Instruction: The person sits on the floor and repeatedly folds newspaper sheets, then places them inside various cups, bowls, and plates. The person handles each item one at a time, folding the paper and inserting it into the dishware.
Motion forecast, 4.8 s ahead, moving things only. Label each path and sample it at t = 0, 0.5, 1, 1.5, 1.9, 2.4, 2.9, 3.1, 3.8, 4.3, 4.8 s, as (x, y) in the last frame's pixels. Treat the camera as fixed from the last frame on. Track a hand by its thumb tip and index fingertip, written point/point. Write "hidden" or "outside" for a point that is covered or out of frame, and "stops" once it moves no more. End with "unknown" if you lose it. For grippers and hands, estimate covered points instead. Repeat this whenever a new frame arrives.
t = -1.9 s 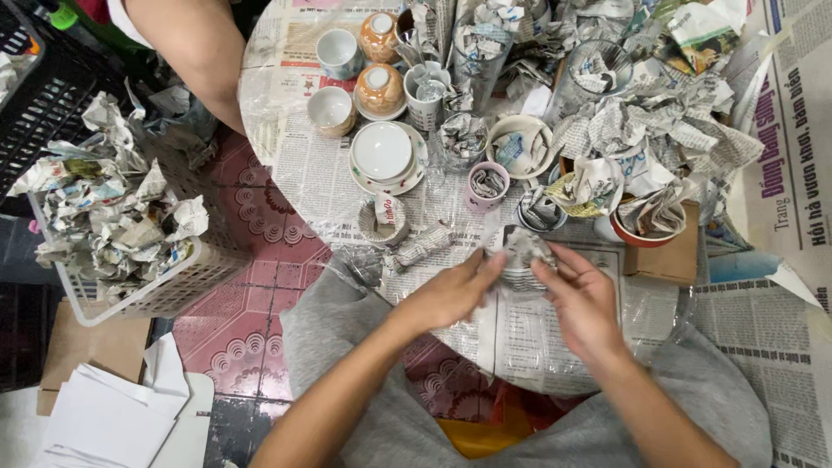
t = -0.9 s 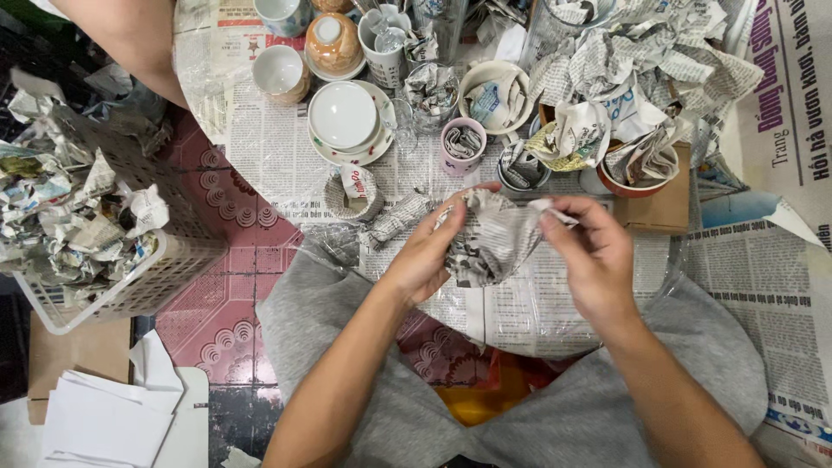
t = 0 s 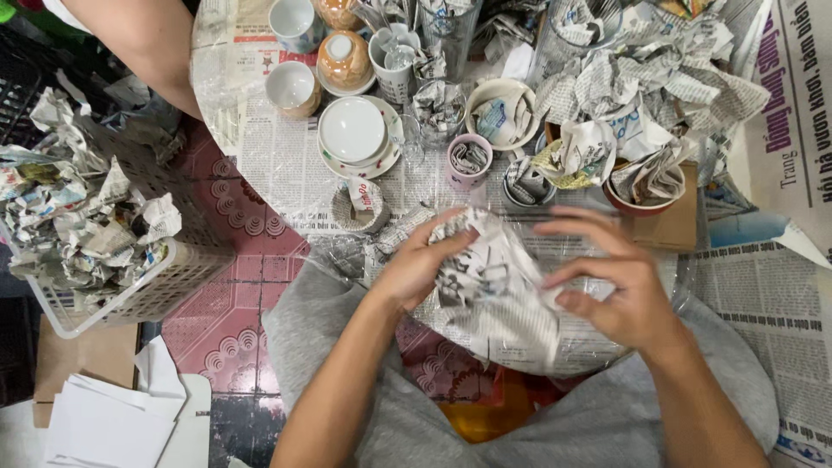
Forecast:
newspaper sheet with blue lettering: (494, 279) (492, 324) (501, 321) (502, 274) (504, 281) (501, 251) (474, 265) (467, 267) (478, 284) (488, 295) (469, 292)
small white dish: hidden hidden hidden hidden hidden (503, 272) (496, 280) (494, 275) (558, 270) (563, 265) (553, 257)
left hand: (469, 237)/(474, 211) (463, 220)/(497, 238) (505, 282)/(515, 281) (464, 221)/(493, 239) (491, 237)/(490, 220) (471, 246)/(450, 185) (440, 265)/(433, 224) (427, 263)/(417, 234) (448, 311)/(458, 280) (456, 280)/(472, 269) (441, 294)/(461, 238)
right hand: (542, 307)/(541, 282) (515, 295)/(500, 276) (529, 233)/(526, 220) (545, 265)/(542, 233) (528, 284)/(517, 263) (521, 267)/(529, 235) (517, 267)/(532, 240) (513, 263)/(526, 233) (583, 254)/(589, 248) (584, 242)/(591, 233) (509, 259)/(521, 220)

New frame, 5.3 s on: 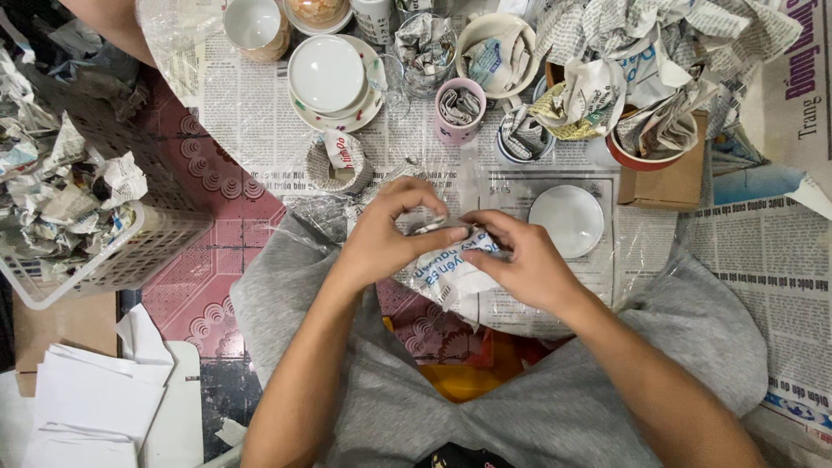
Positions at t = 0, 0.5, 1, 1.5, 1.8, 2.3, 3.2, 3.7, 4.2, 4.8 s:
newspaper sheet with blue lettering: (446, 264) (454, 260) (478, 247) (486, 257) (495, 257) (489, 249) (472, 234) (480, 218) (493, 236) (486, 240)
left hand: (458, 236)/(447, 208) (457, 245)/(454, 204) (437, 247)/(450, 228) (442, 257)/(468, 206) (440, 256)/(466, 223) (428, 206)/(432, 187) (476, 241)/(487, 241) (462, 229)/(470, 217) (475, 219)/(479, 206) (478, 261)/(491, 197)
right hand: (463, 258)/(466, 217) (475, 254)/(468, 232) (507, 234)/(494, 229) (515, 247)/(504, 241) (504, 250)/(497, 225) (514, 239)/(508, 241) (498, 243)/(488, 224) (505, 234)/(499, 208) (510, 248)/(499, 227) (506, 218)/(504, 197)

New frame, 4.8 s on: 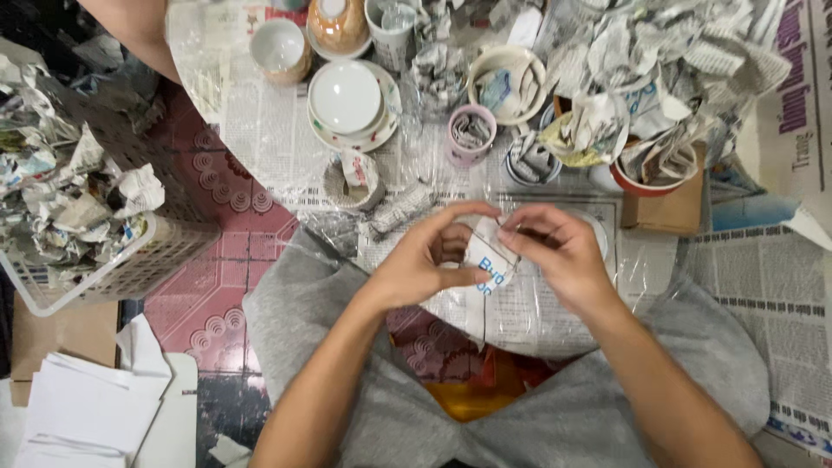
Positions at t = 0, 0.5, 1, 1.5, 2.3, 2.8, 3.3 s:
newspaper sheet with blue lettering: (491, 255) (485, 235) (488, 129) (512, 63) (511, 69) (508, 89) hidden
small white dish: (581, 238) (581, 238) (581, 238) (574, 229) (539, 248) (496, 196) (519, 79)
left hand: (483, 275)/(497, 213) (475, 250)/(475, 234) (457, 151)/(475, 127) (497, 98)/(493, 90) (494, 106)/(507, 96) (469, 176)/(466, 192) (497, 75)/(485, 83)
right hand: (511, 233)/(510, 214) (495, 252)/(489, 230) (500, 247)/(493, 225) (530, 257)/(549, 247) (559, 230)/(559, 210) (533, 199)/(522, 185) (515, 233)/(496, 209)

